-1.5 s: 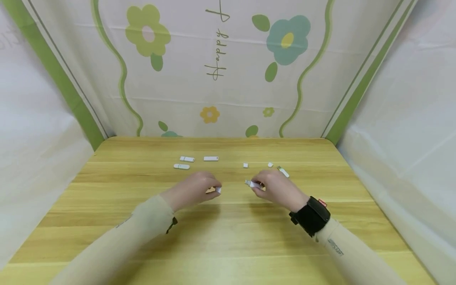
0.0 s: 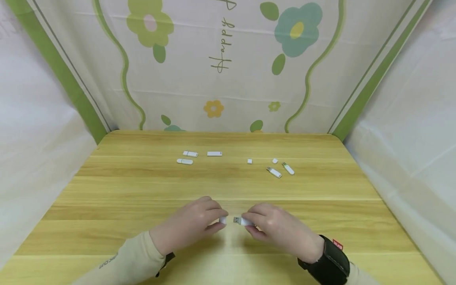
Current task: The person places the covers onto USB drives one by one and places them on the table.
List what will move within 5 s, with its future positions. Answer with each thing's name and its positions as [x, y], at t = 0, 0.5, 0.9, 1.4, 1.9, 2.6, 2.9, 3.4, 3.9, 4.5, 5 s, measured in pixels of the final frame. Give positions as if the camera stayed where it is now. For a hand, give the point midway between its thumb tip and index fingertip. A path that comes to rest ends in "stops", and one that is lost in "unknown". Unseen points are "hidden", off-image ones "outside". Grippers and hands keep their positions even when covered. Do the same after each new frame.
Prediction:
white USB drive with dark band: [244, 222] [241, 223] [240, 223] [239, 220] [237, 218] [233, 216] [233, 216] [232, 215] [230, 206] [228, 180] [219, 167]
square white USB cap: [223, 220] [225, 222] [225, 222] [227, 220] [228, 218] [226, 216] [227, 215] [227, 215] [223, 206] [222, 180] [215, 167]
left hand: [225, 223] [227, 226] [228, 227] [228, 224] [229, 222] [229, 220] [229, 219] [227, 219] [225, 210] [223, 184] [215, 171]
right hand: [245, 227] [242, 227] [241, 228] [238, 225] [236, 222] [232, 219] [233, 218] [232, 216] [228, 210] [226, 184] [220, 170]

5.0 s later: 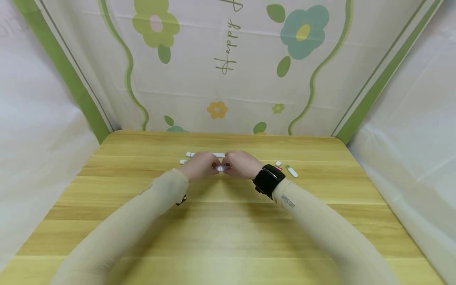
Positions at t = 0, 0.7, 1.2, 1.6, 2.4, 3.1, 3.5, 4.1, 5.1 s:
left hand: [219, 172] [215, 163] [215, 165] [215, 163] [215, 165] [220, 165] [248, 163] [255, 166] [255, 175]
right hand: [223, 172] [219, 163] [221, 165] [222, 164] [222, 164] [231, 160] [261, 157] [280, 179] [282, 181]

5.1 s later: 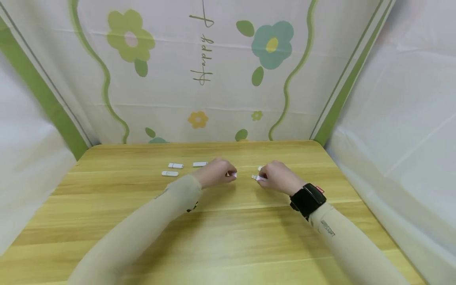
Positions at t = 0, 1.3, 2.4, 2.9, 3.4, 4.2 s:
white rectangular USB drive: [259, 179] [223, 212] [219, 212] [216, 210] [216, 211] [225, 213]
square white USB cap: [234, 175] [204, 211] [208, 212] [208, 212] [209, 213] [218, 214]
left hand: [235, 180] [206, 214] [209, 217] [208, 216] [210, 214] [219, 219]
right hand: [260, 184] [223, 215] [217, 215] [214, 211] [213, 212] [223, 218]

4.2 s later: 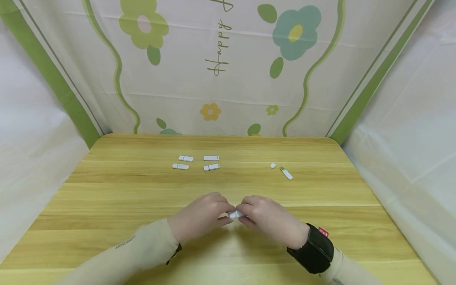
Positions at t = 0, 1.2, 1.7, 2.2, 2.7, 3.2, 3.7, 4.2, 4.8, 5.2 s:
white rectangular USB drive: [239, 214] [249, 166] [243, 161] stops
square white USB cap: [233, 215] [244, 166] [239, 161] [237, 160] stops
rounded white USB cap: [273, 165] [273, 165] [273, 165] [273, 165] [273, 165] [273, 165] hidden hidden [273, 169] [254, 169]
left hand: [233, 220] [244, 169] [236, 162] [235, 162] [237, 158] [262, 158] [277, 166] [277, 168] [271, 170] [254, 172]
right hand: [238, 219] [249, 169] [243, 163] [240, 162] [244, 159] [279, 157] [290, 173] [292, 175] [293, 178] [283, 176]

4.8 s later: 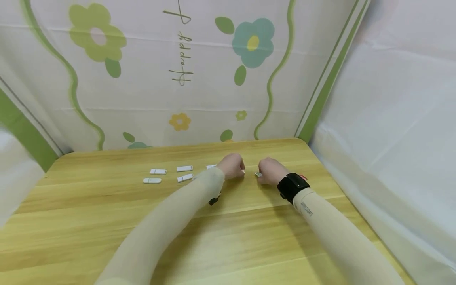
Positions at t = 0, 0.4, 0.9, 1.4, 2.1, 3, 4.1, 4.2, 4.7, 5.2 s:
white USB drive with green band: [260, 175] [252, 175] [238, 185] [212, 202] [202, 210] [195, 218] [194, 218] [194, 218] [196, 221] [199, 221]
rounded white USB cap: [243, 172] [222, 173] [186, 191] [163, 207] [169, 215] [178, 220] [182, 221] [181, 221] [186, 222] [192, 223]
left hand: [243, 173] [224, 177] [187, 198] [166, 209] [171, 218] [179, 223] [183, 225] [183, 225] [188, 226] [193, 225]
right hand: [264, 179] [253, 178] [240, 191] [215, 206] [206, 214] [196, 222] [196, 221] [196, 221] [198, 223] [201, 224]

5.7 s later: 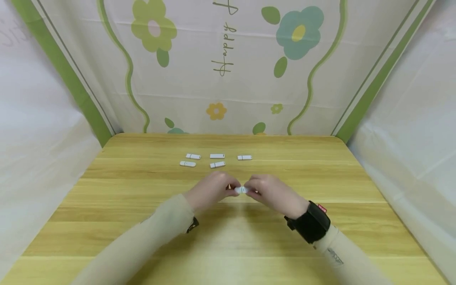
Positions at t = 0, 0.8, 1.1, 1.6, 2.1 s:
white USB drive with green band: [245, 190] [251, 167] stops
rounded white USB cap: [239, 190] [247, 168] stops
left hand: [240, 195] [247, 170] [247, 169] stops
right hand: [245, 194] [253, 171] [253, 169] [250, 169] [250, 167]

